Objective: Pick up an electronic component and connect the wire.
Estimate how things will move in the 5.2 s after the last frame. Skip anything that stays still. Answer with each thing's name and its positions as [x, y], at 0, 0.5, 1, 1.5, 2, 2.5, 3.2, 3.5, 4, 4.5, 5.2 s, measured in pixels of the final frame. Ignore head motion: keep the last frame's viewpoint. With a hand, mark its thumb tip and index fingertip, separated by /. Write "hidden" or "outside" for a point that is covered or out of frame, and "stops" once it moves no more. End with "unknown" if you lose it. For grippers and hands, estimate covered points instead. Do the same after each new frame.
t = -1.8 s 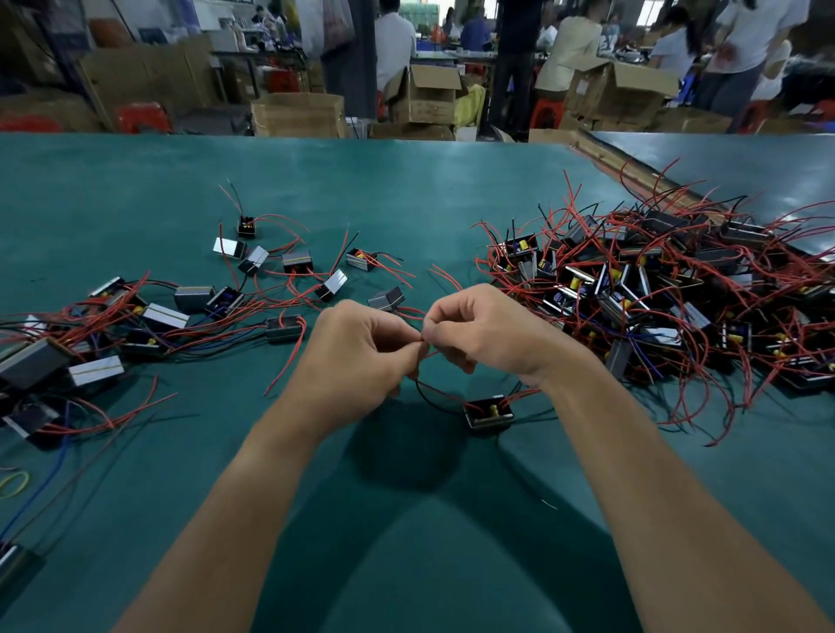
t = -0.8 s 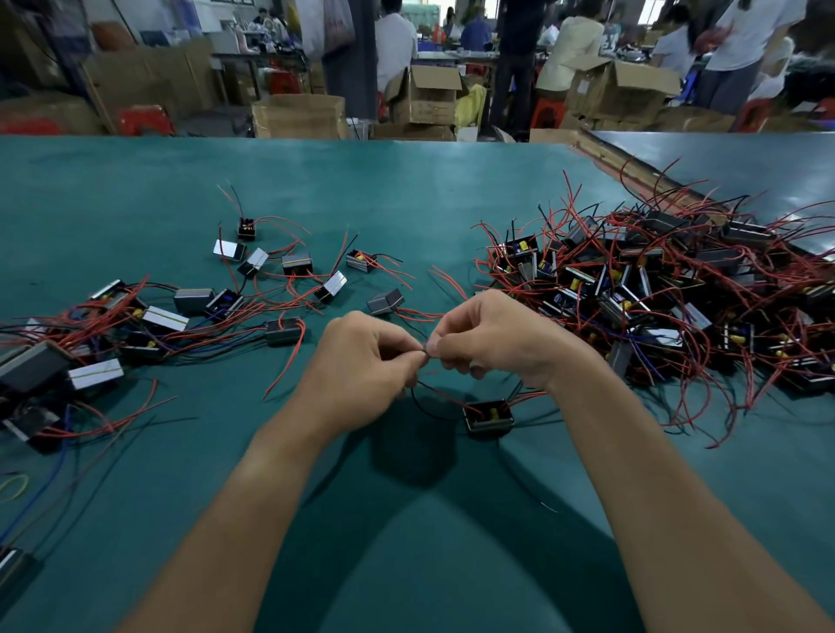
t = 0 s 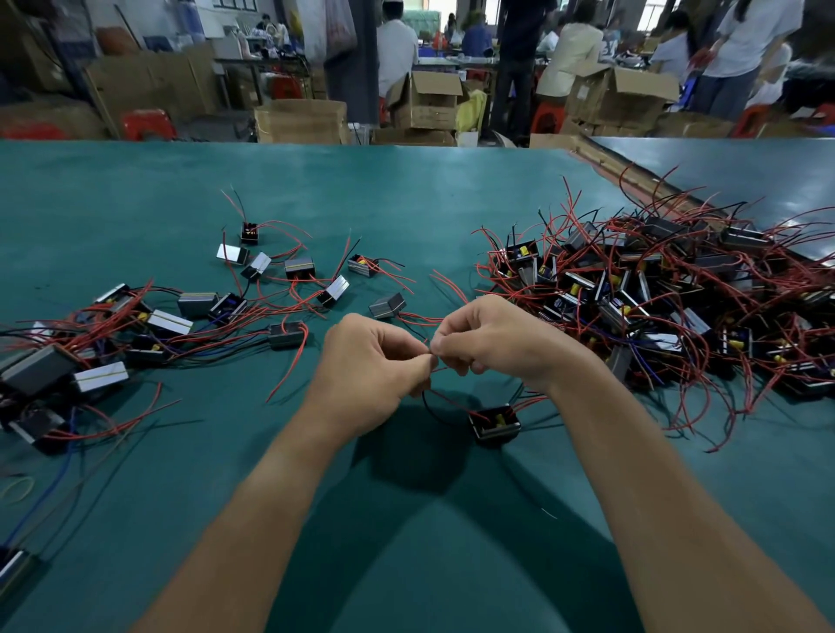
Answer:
small black wired module: hidden [367, 409] [370, 411] [373, 414] [376, 416] [377, 429] [377, 426] [383, 419] [383, 424] [376, 423] [377, 433]
left hand: [427, 361]/[432, 378] [423, 355]/[426, 362] [432, 365]/[438, 369] [436, 360]/[426, 370] [424, 338]/[428, 356] [396, 324]/[396, 322] [418, 376]/[416, 372] [413, 356]/[409, 357] [414, 341]/[419, 342] [418, 348]/[424, 359] [421, 367]/[424, 370]
right hand: [431, 347]/[440, 362] [426, 342]/[429, 351] [438, 364]/[450, 375] [442, 342]/[455, 366] [423, 352]/[427, 369] [419, 350]/[414, 356] [430, 401]/[415, 394] [434, 376]/[438, 376] [423, 379]/[427, 377] [417, 333]/[419, 337] [421, 341]/[425, 353]

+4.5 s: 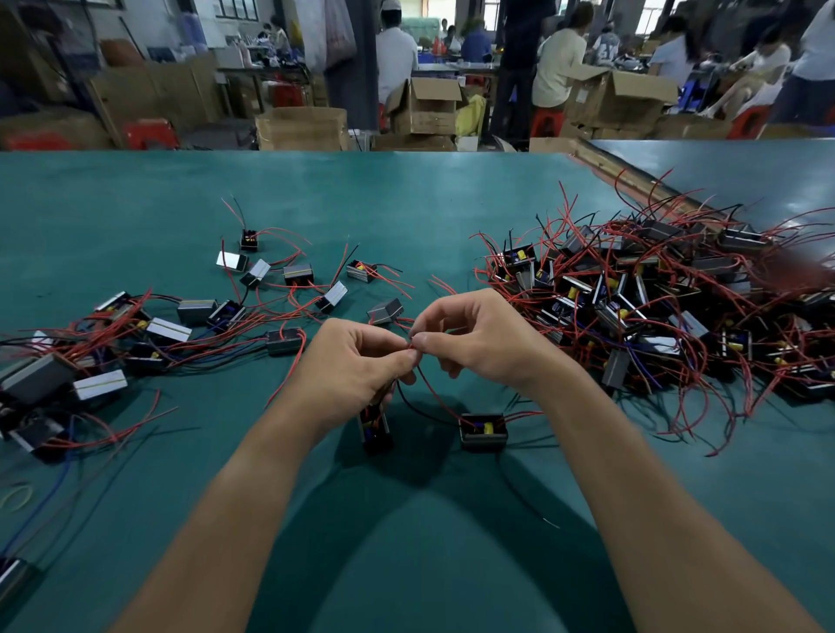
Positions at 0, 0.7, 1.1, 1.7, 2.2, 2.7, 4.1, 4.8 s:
small black wired module: [374, 429] [375, 440] [373, 443] [382, 437] [382, 437] [385, 448] [378, 435] [391, 455]
black wired module with yellow part: [483, 432] [488, 436] [494, 435] [501, 433] [504, 438] [506, 442] [511, 440] [515, 446]
left hand: [416, 354]/[421, 364] [419, 372]/[422, 376] [427, 375]/[427, 381] [433, 366]/[432, 380] [433, 363]/[439, 371] [435, 371]/[434, 375] [428, 371]/[430, 377] [441, 383]/[443, 390]
right hand: [415, 339]/[416, 343] [419, 347]/[423, 359] [425, 353]/[430, 363] [433, 349]/[443, 357] [428, 345]/[437, 355] [432, 359]/[444, 368] [429, 356]/[426, 360] [450, 378]/[462, 383]

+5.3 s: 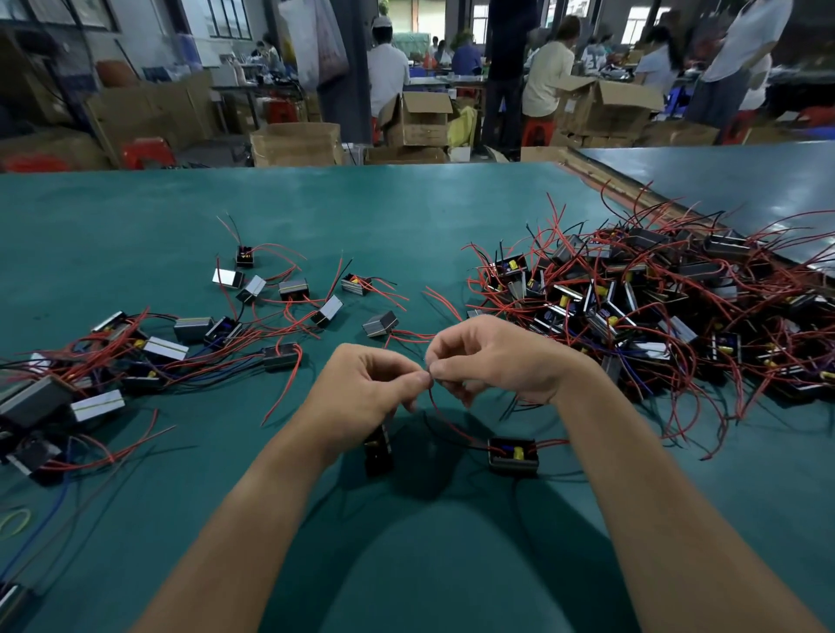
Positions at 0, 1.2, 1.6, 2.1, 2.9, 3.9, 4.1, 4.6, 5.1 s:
small black wired module: [377, 450] [378, 455] [372, 452] [389, 449] [351, 454] [383, 441] [378, 442] stops
black wired module with yellow part: [513, 456] [507, 462] [506, 463] [491, 452] [487, 496] [471, 460] [475, 463] [479, 468] [482, 469]
left hand: [426, 377]/[426, 394] [427, 382]/[429, 388] [426, 385]/[427, 390] [420, 371]/[421, 380] [424, 397]/[420, 395] [410, 356]/[409, 369] [418, 357]/[416, 371] [418, 362]/[419, 376] [415, 369]/[414, 381]
right hand: [428, 372]/[435, 380] [425, 369]/[434, 376] [425, 372]/[433, 385] [422, 370]/[433, 377] [417, 369]/[423, 376] [410, 351]/[414, 360] [414, 356]/[418, 360] [418, 351]/[421, 363] [417, 357]/[425, 371]

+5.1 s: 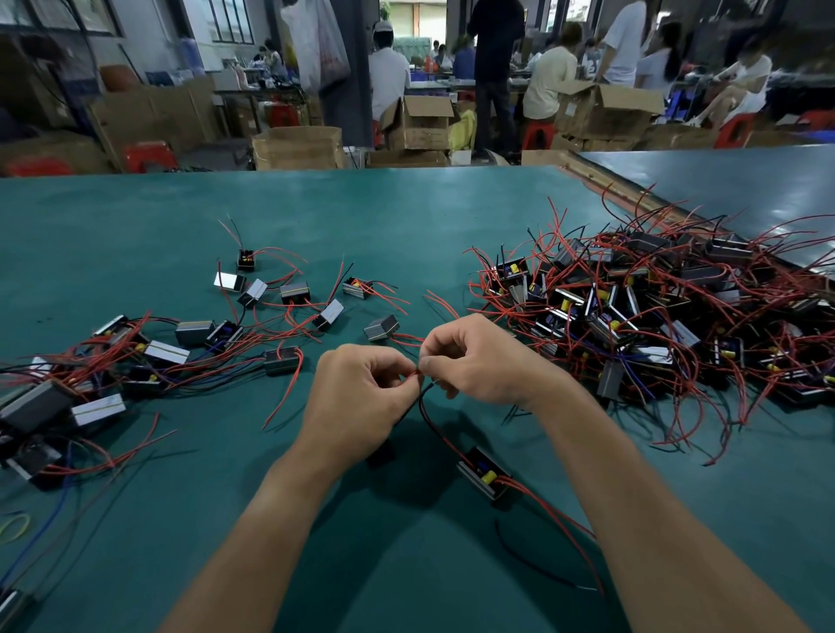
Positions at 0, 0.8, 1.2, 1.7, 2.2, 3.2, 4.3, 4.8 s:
small black wired module: [381, 453] [373, 452] [374, 446] [382, 422] hidden hidden hidden hidden
black wired module with yellow part: [484, 474] [481, 472] [463, 449] [437, 464] hidden hidden hidden hidden
gray-cased wired module with yellow part: hidden [498, 340] [498, 340] [498, 340] [475, 333] [391, 332] [417, 371] [437, 381]
left hand: [417, 373]/[417, 385] [409, 355]/[411, 371] [393, 341]/[392, 355] [297, 333]/[315, 315] [316, 366]/[333, 324] [297, 364]/[301, 351] [368, 373]/[390, 374] [372, 349]/[392, 364]
right hand: [419, 361]/[427, 375] [412, 397]/[420, 407] [403, 422]/[391, 369] [366, 459]/[364, 414] [474, 321]/[511, 248] [400, 307]/[398, 338] [437, 390]/[415, 387] [425, 355]/[442, 380]

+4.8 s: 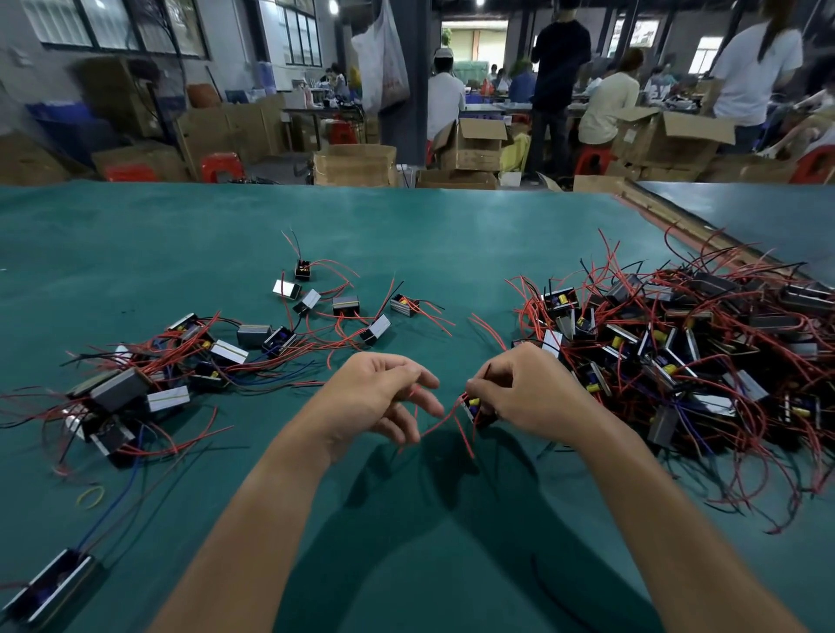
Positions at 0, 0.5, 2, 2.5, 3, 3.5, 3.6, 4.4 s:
gray-cased wired module: hidden hidden hidden hidden [402, 390] [394, 401] [393, 403] [379, 421]
gray-cased wired module with yellow part: [478, 409] [487, 392] hidden hidden [523, 364] [484, 411] [472, 438] [479, 427]
left hand: [417, 371]/[435, 387] [427, 371]/[437, 383] [425, 389]/[425, 377] [423, 372]/[419, 366] [385, 401]/[421, 362] [427, 394]/[423, 399] [421, 383]/[406, 397] [389, 384]/[382, 367]
right hand: [467, 381]/[482, 408] [481, 337]/[489, 360] [470, 463]/[434, 474] [461, 426]/[452, 436] [545, 302]/[529, 296] [478, 342]/[479, 355] [458, 384]/[462, 395] [472, 371]/[478, 383]

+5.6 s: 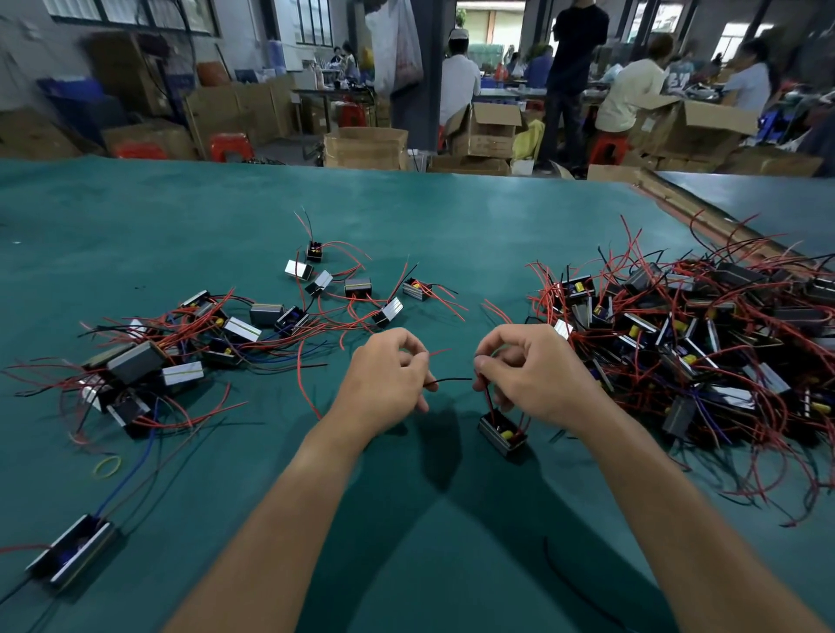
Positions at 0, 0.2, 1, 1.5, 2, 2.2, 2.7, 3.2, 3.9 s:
gray-cased wired module with yellow part: [502, 433] [504, 434] [503, 434] [504, 433] [490, 436] [483, 434] [525, 443] [500, 456] [511, 462]
left hand: [419, 355]/[424, 359] [406, 358]/[431, 351] [454, 364]/[454, 358] [463, 364]/[459, 369] [439, 357]/[445, 359] [423, 347]/[430, 351] [402, 339]/[407, 342] [451, 375]/[452, 378] [374, 321]/[383, 324]
right hand: [478, 360]/[482, 370] [481, 359]/[485, 368] [467, 375]/[472, 373] [470, 368]/[473, 373] [478, 374]/[482, 379] [481, 375]/[484, 380] [487, 367]/[493, 376] [478, 386]/[483, 388] [480, 388]/[486, 392]

